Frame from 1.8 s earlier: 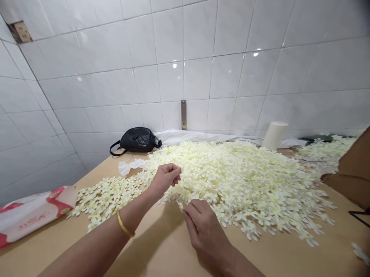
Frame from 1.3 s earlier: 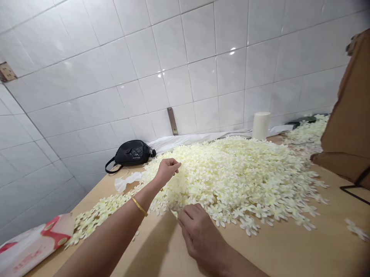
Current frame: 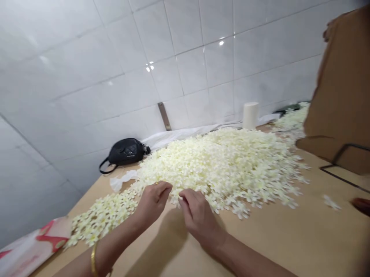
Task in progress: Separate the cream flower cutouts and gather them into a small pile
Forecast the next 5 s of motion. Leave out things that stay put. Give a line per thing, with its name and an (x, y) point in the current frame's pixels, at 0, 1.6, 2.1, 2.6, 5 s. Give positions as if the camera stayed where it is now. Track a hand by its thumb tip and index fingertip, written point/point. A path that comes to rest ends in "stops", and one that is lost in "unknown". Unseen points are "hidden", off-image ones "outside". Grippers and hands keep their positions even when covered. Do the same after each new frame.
left hand: (167, 186)/(171, 191) (227, 197)/(227, 201) (227, 200)/(224, 200) (221, 186)/(222, 192) (164, 238)/(170, 230)

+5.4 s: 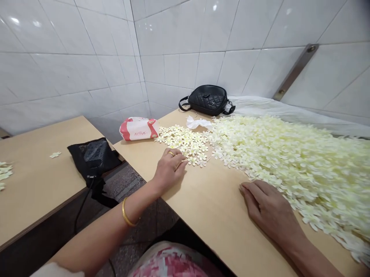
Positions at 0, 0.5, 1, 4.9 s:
left hand: (186, 161)/(188, 162) (199, 151)/(198, 152) (200, 149)/(200, 148) (218, 120)/(215, 121)

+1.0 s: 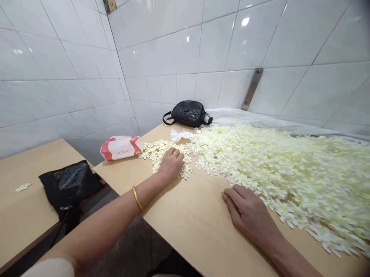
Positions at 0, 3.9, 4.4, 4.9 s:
left hand: (183, 161)/(183, 160) (198, 132)/(196, 132) (198, 130)/(197, 130) (188, 136)/(188, 140)

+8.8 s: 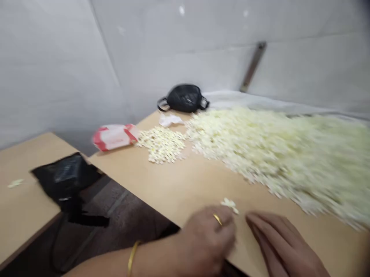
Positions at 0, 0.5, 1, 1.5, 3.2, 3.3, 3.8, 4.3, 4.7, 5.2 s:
cream flower cutout: (230, 205) (234, 221) (232, 220) (231, 213) (249, 203) stops
cream flower cutout: hidden hidden hidden hidden hidden (211, 192) (220, 203) (223, 204) (222, 205) (221, 201)
left hand: (235, 241)/(240, 237) (222, 240)/(241, 234) (228, 247)/(241, 241) (240, 256)/(245, 239) (191, 190)/(195, 183) (207, 214)/(214, 203) (209, 228)/(227, 212) (210, 225)/(228, 209) (217, 227)/(230, 209) (217, 223)/(233, 203)

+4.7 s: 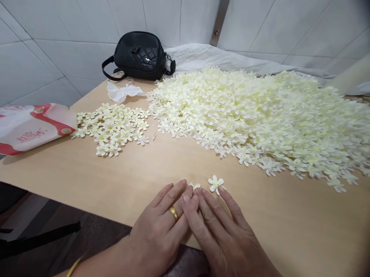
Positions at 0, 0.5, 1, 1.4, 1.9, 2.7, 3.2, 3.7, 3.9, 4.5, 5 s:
cream flower cutout: (194, 187) (194, 186) (194, 185) (203, 176) (213, 168) stops
left hand: (186, 225)/(199, 201) (187, 219)/(202, 194) (182, 225)/(206, 208) (190, 224)/(207, 207) (190, 209)/(191, 194) (92, 156)/(98, 159) (87, 156)/(96, 154) (183, 179)/(187, 179) (196, 198)/(199, 182) (175, 211)/(203, 189) (177, 202)/(199, 173)
right hand: (205, 234)/(185, 204) (211, 223)/(190, 192) (230, 227)/(208, 200) (214, 220)/(190, 188) (214, 199)/(201, 180) (212, 201)/(211, 185) (213, 199)/(212, 186) (225, 199)/(218, 184) (230, 199)/(222, 185) (215, 204)/(201, 178) (204, 209)/(192, 167)

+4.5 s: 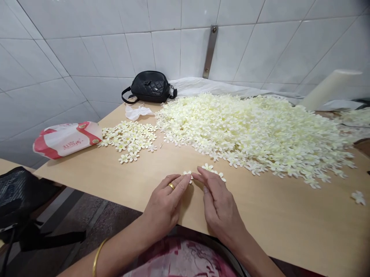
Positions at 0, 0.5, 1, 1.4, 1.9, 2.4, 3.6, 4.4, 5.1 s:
cream flower cutout: (188, 176) (187, 174) (187, 178) (186, 180) (202, 173) stops
cream flower cutout: hidden hidden hidden hidden hidden (178, 178) (188, 170) (183, 171) (185, 172)
left hand: (178, 195)/(197, 176) (179, 190)/(194, 166) (180, 190)/(193, 168) (158, 187)/(165, 168) (130, 160)/(134, 158) (173, 177)/(179, 177) (188, 195)/(198, 185) (190, 191)/(189, 199) (187, 184)/(185, 192)
right hand: (207, 191)/(196, 171) (199, 195)/(189, 162) (195, 193)/(184, 164) (199, 199)/(183, 176) (204, 194)/(194, 175) (206, 190)/(202, 174) (197, 198)/(185, 173) (200, 193)/(190, 168) (199, 191)/(189, 165)

